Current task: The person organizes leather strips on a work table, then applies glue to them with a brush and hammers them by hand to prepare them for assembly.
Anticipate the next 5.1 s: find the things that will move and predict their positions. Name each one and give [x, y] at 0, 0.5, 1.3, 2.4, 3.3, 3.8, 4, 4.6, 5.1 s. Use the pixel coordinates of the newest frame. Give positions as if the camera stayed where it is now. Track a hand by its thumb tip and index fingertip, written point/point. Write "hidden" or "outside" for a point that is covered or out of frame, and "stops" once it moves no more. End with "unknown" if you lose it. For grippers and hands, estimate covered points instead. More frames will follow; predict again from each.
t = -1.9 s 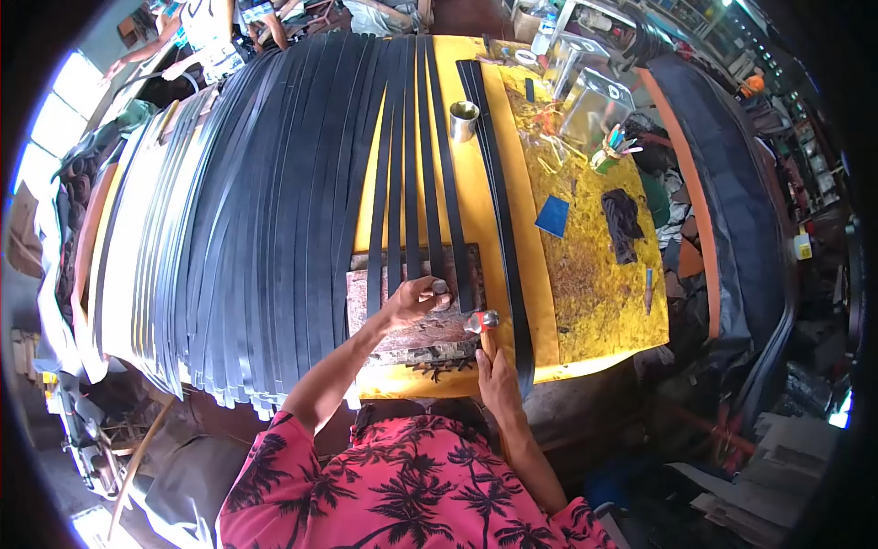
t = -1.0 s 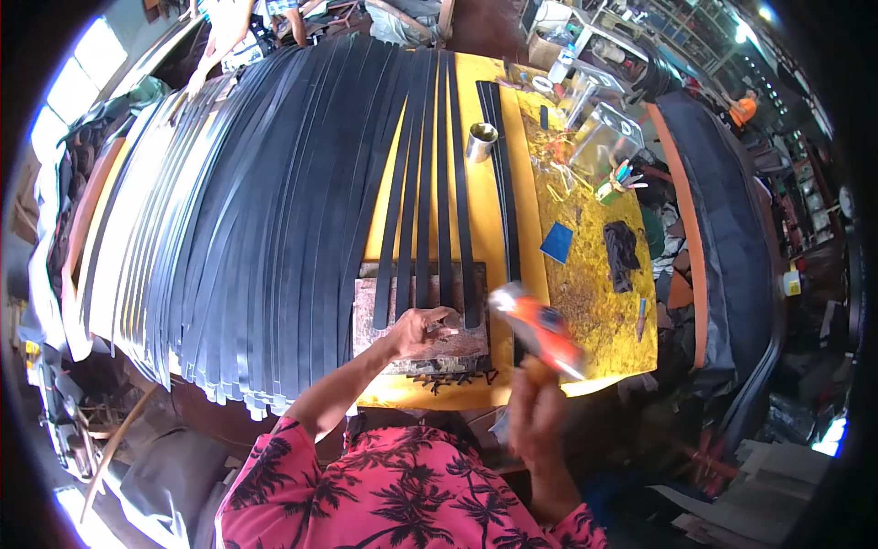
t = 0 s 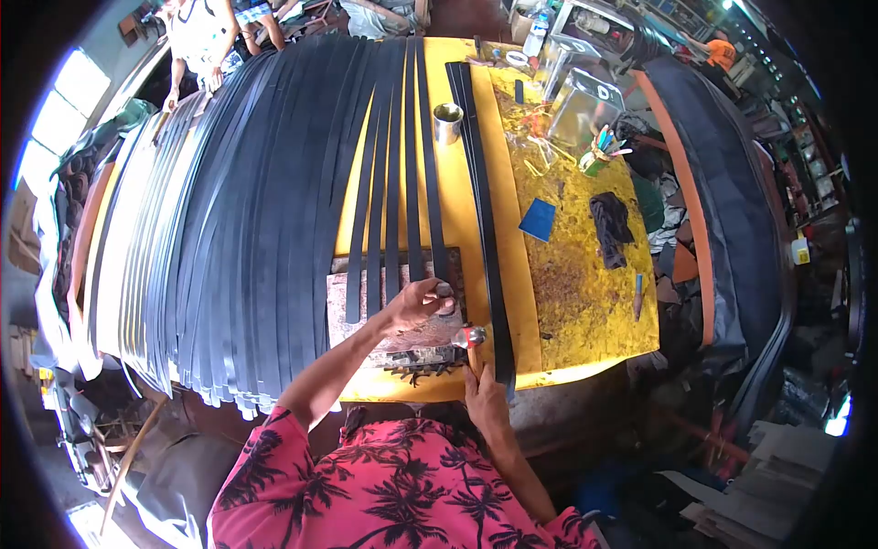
ball-peen hammer with wooden handle: [475, 355] [475, 357] [475, 356] [500, 341] [591, 333] stops
metal strap end punch: [444, 292] [445, 296] [444, 295] [446, 310] [549, 326] stops
bunch of black leather strips: [394, 185] [394, 185] [394, 185] [394, 185] [394, 185] [384, 169] [384, 166] [378, 153] [381, 144]
left hand: [450, 304]/[449, 297] [451, 306]/[450, 299] [451, 306]/[450, 297] [453, 326]/[452, 304] [514, 338]/[517, 324] [361, 253]/[346, 243] [376, 245]/[358, 239] [373, 231]/[377, 234] [364, 214]/[396, 224]
right hand: [467, 369]/[482, 368] [467, 368]/[481, 369] [466, 370]/[483, 364] [485, 351]/[499, 350] [470, 266]/[477, 260] [405, 250]/[416, 241] [401, 245]/[414, 239] [372, 241]/[389, 237] [373, 243]/[384, 232]

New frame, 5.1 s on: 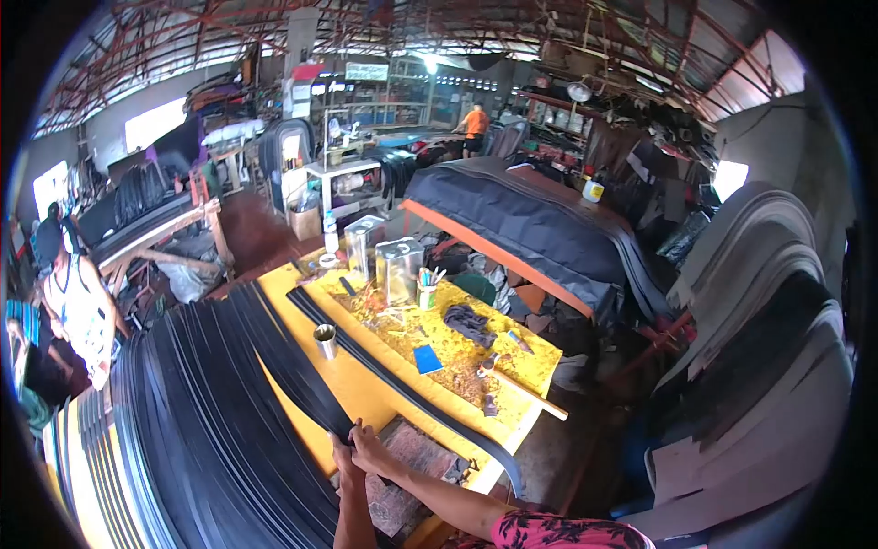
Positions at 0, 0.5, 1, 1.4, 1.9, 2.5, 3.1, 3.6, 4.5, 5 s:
bunch of black leather strips: [302, 380] [347, 423] [415, 451] [329, 522] outside [207, 489] [251, 526] [263, 530] hidden hidden
bunch of black leather strips: [398, 386] [398, 386] [398, 386] [398, 386] [398, 386] [398, 386] [398, 386] [398, 386] [408, 396] [417, 401]
left hand: [331, 431]/[356, 423] [305, 397]/[319, 382] [299, 364]/[327, 346] [191, 474]/[214, 442] [109, 532]/[103, 500] [172, 406]/[159, 396] [236, 485]/[213, 475] [252, 506]/[226, 494] outside [439, 415]/[458, 416]
right hand: [352, 445]/[353, 432] [461, 505]/[454, 481] [558, 510]/[553, 490] [529, 541]/[513, 528] outside outside outside outside [500, 470]/[507, 458] [535, 464]/[534, 460]

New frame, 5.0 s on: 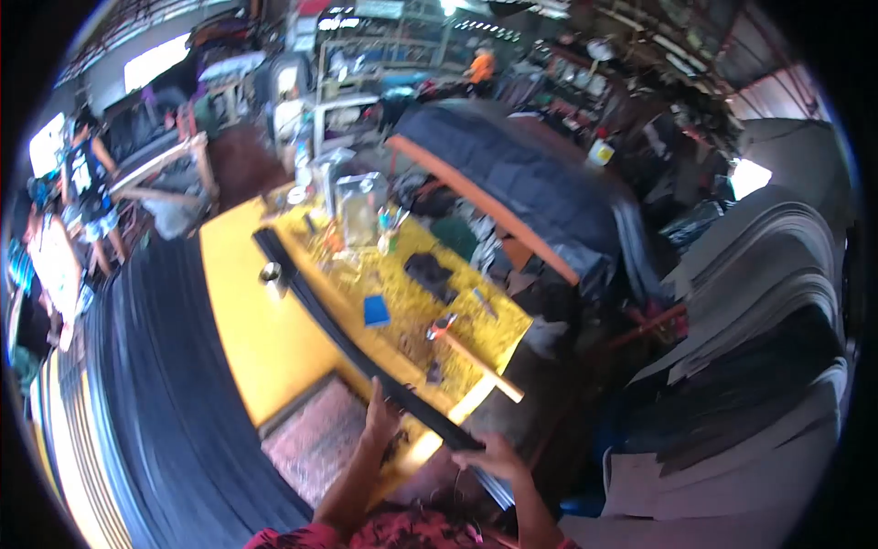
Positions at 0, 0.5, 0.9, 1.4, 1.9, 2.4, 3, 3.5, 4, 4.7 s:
bunch of black leather strips: [357, 357] [413, 376] [404, 371] [254, 453] [206, 312] [261, 352] stops
left hand: [370, 378]/[393, 381] [339, 290]/[367, 283] [354, 234]/[382, 228] [114, 397]/[117, 337] [113, 124]/[136, 119] [275, 398]/[267, 396] [273, 391]/[285, 388] [265, 370]/[270, 371] [256, 382]/[266, 382] [261, 381]/[264, 392]
right hand: [458, 459]/[460, 452] [530, 521]/[526, 518] [536, 511]/[533, 507] [514, 493]/[510, 485] [416, 478]/[416, 462] [310, 440]/[313, 439] [283, 412]/[282, 403] [273, 389]/[280, 371] [277, 380]/[280, 378] [289, 369]/[294, 369]

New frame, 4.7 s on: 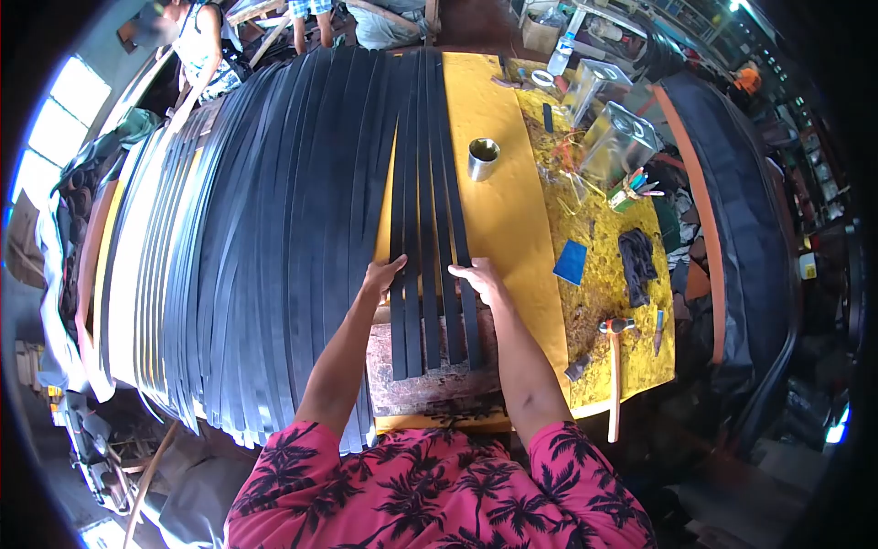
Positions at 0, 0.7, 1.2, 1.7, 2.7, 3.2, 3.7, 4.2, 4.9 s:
ball-peen hammer with wooden handle: [616, 366] [616, 366] [616, 366] [616, 366] [531, 400] [473, 417] [448, 414] [451, 415] [432, 418]
metal strap end punch: [578, 368] [578, 368] [579, 353] [561, 381] [397, 400] [351, 370] [388, 362] [387, 364] [388, 376]
left hand: [406, 257]/[402, 266] [402, 263]/[391, 263] [507, 363]/[511, 343] [555, 397]/[550, 378] [398, 403]/[406, 393] [360, 377]/[364, 371] [396, 378]/[395, 366] [394, 378]/[394, 367] [385, 391]/[391, 379]
right hand: [449, 267]/[453, 269] [457, 267]/[473, 270] [569, 353]/[581, 349] [561, 386]/[558, 377] [612, 367]/[609, 373] [461, 437]/[472, 439] [437, 433]/[451, 438] [438, 431]/[452, 436] [421, 441]/[437, 437]

